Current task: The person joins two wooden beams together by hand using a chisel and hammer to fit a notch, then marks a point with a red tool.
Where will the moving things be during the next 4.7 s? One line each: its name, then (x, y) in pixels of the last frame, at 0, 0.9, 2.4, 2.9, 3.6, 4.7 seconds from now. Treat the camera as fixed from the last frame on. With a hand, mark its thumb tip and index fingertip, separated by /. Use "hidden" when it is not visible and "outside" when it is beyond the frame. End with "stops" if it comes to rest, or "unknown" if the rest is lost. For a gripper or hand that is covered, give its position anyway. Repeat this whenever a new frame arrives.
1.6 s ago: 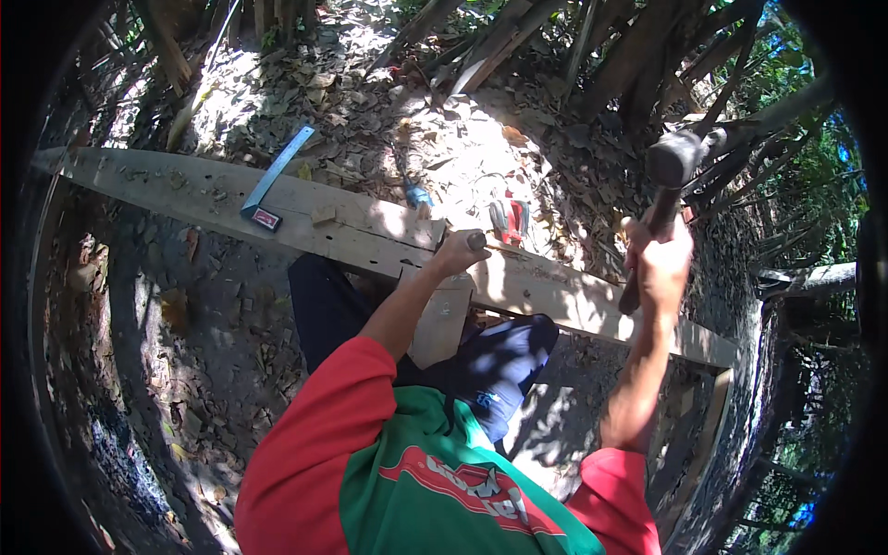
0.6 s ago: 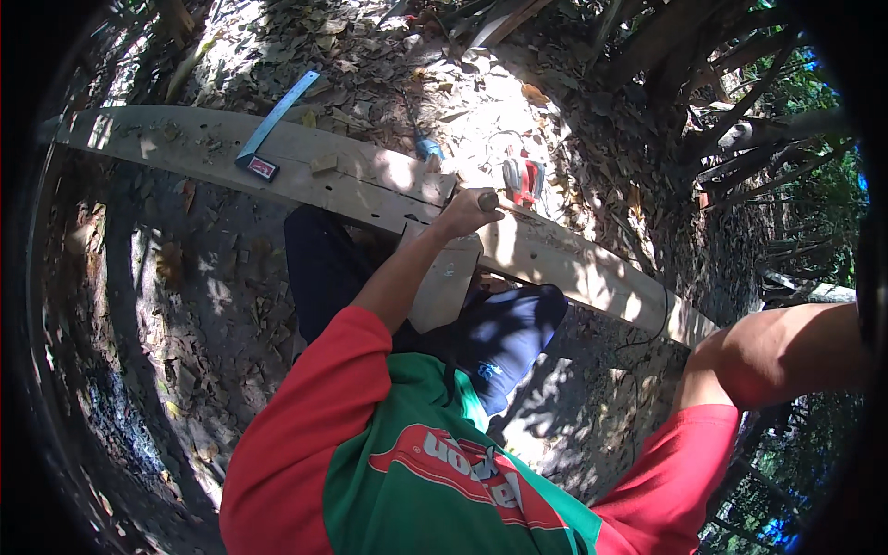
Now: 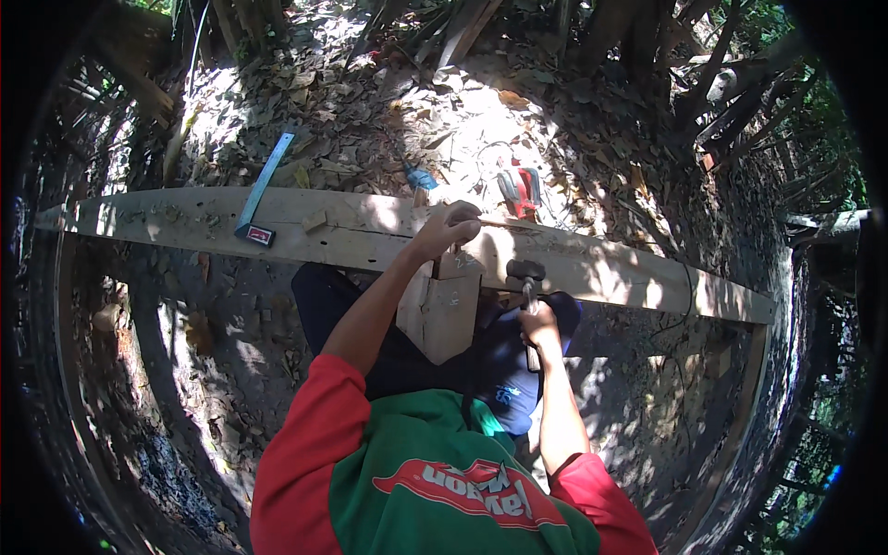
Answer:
short-handled sledge hammer: (530, 297) (518, 312) (511, 314) stops
wooden-handled chisel: (457, 229) (422, 231) (432, 236) (472, 245) (494, 255) (426, 182)
left hand: (476, 225)/(477, 219) (433, 223)/(434, 239) (450, 230)/(442, 240) (499, 244)/(485, 248) (534, 266)/(516, 257) (450, 172)/(437, 178)
right hand: (522, 313)/(527, 316) (506, 328)/(519, 327) (496, 331)/(511, 328) stops

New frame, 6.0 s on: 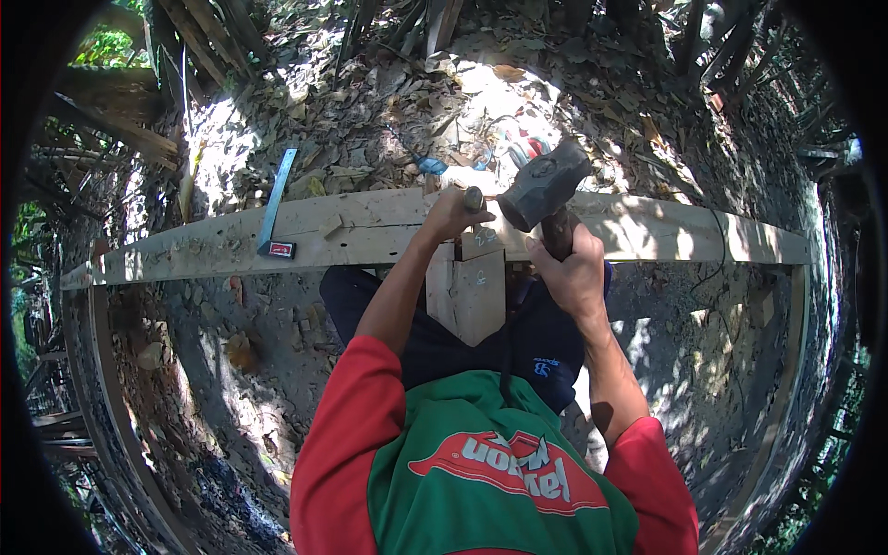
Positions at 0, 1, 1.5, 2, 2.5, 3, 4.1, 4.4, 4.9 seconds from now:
short-handled sledge hammer: (552, 211) hidden (489, 196) (527, 230) (553, 255) (540, 281) stops
wooden-handled chisel: (469, 205) (474, 203) (460, 201) (484, 206) (476, 207) (482, 215) (363, 194) (413, 197) (447, 189)
left hand: (491, 218)/(480, 213) (506, 217)/(491, 206) (503, 210)/(495, 193) (506, 219)/(492, 210) (502, 219)/(492, 210) (502, 213)/(492, 212) (368, 168)/(365, 180) (430, 179)/(421, 186) (475, 187)/(463, 189)
right hand: (535, 246)/(552, 239) (790, 137)/(798, 129) (520, 230)/(526, 216) unknown

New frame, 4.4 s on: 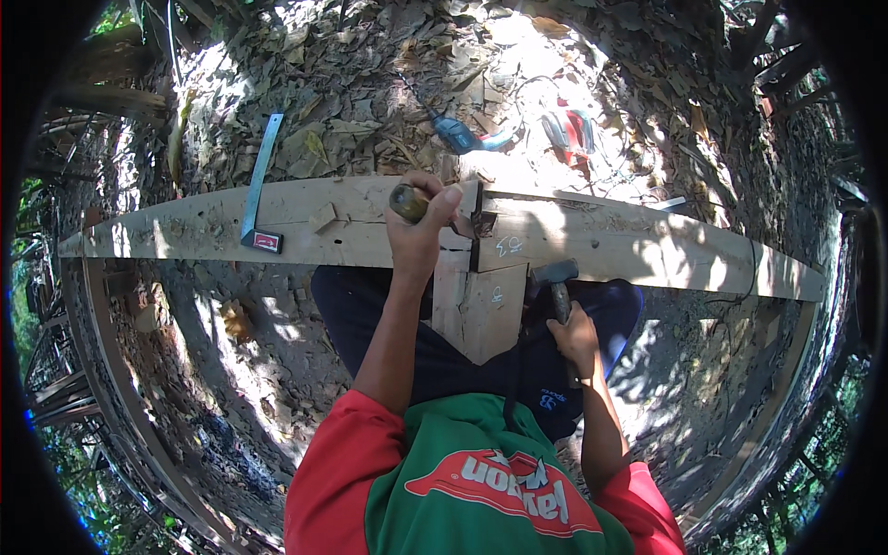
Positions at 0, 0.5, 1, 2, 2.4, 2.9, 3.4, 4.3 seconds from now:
wooden-handled chisel: (427, 211) (473, 197) (480, 210) (466, 209) (482, 212) (488, 205) (519, 203) (487, 203)
left hand: (452, 190)/(440, 194) (510, 199)/(493, 199) (511, 209)/(498, 208) (500, 209)/(487, 212) (515, 218)/(501, 217) (522, 215)/(503, 216) (543, 214)/(523, 207) (520, 207)/(503, 206)

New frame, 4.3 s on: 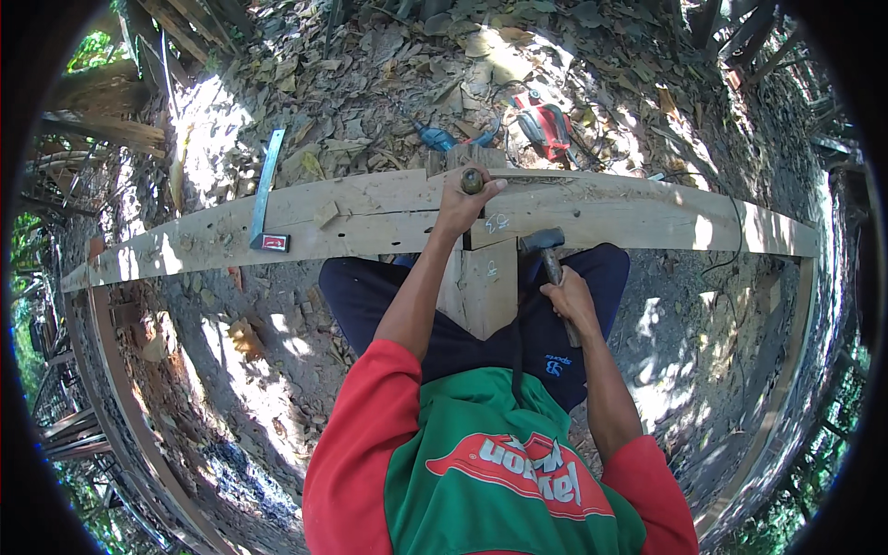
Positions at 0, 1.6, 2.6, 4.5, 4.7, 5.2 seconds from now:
short-handled sledge hammer: (549, 264) hidden (548, 276) (526, 172) (669, 148) (639, 245)
wooden-handled chisel: (472, 185) (485, 193) (416, 182) (474, 183) (456, 177) (481, 196)
left hand: (500, 184)/(486, 186) (518, 191)/(500, 190) (444, 163)/(433, 162) (505, 181)/(498, 174) (490, 170)/(477, 173) (511, 192)/(496, 191)

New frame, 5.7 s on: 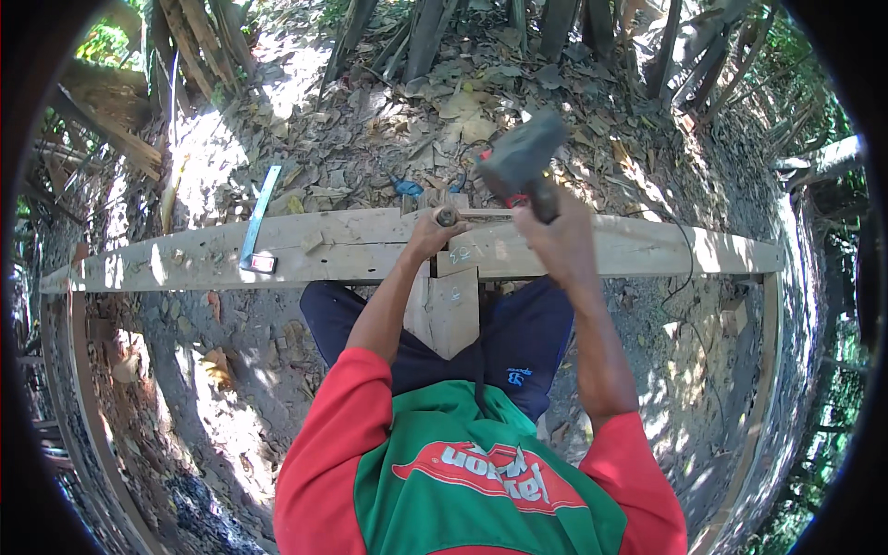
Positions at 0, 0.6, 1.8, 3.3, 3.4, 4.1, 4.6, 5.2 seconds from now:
short-handled sledge hammer: (533, 176) (471, 219) (803, 174) (509, 322) (509, 323) (515, 296) (504, 261) (502, 278)
wooden-handled chisel: (444, 221) (435, 231) (456, 223) (437, 203) (431, 215) (347, 241) (471, 277) (489, 245)
left hand: (467, 227)/(456, 227) (470, 224)/(466, 212) (482, 229)/(471, 227) (455, 199)/(444, 206) (450, 213)/(439, 217) (348, 234)/(343, 237) (483, 284)/(470, 257) (422, 284)/(413, 281)
right hand: (519, 212)/(525, 196) (477, 248)/(480, 233) (677, 143)/(669, 134) (503, 318)/(515, 314) (503, 319)/(515, 315) (498, 291)/(511, 297) (458, 312)/(468, 290) (478, 246)/(487, 240)

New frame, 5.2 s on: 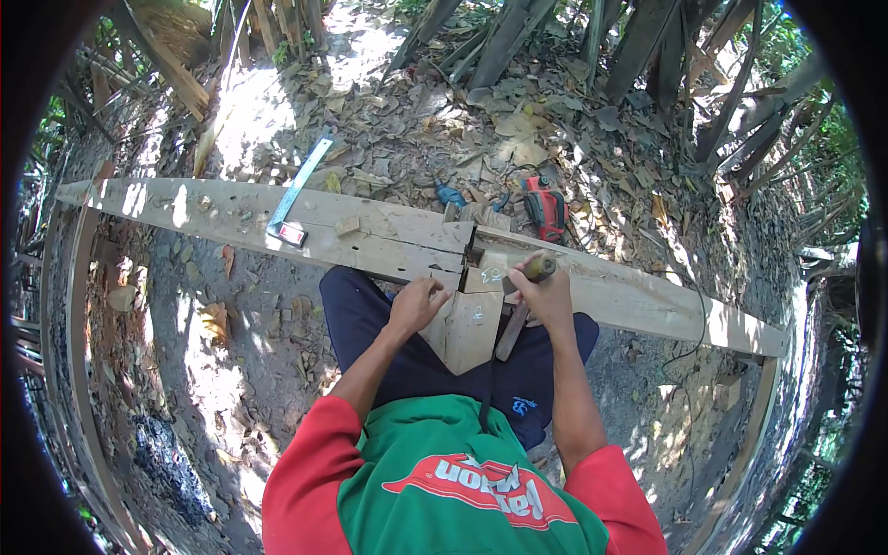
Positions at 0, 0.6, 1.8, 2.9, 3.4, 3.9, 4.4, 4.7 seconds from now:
wooden-handled chisel: (524, 273) (484, 251) (507, 256) (509, 258) (518, 260) (487, 261) (499, 256) (508, 259)
left hand: (447, 294)/(438, 288) (462, 321)/(451, 322) (461, 276)/(461, 250) (411, 286)/(376, 248) stops
right hand: (515, 272)/(524, 268) (471, 245)/(482, 247) (497, 249)/(497, 250) (500, 250)/(501, 251) (533, 249)/(526, 251) (473, 259)/(484, 251) (487, 251)/(490, 250) (499, 248)/(499, 251)

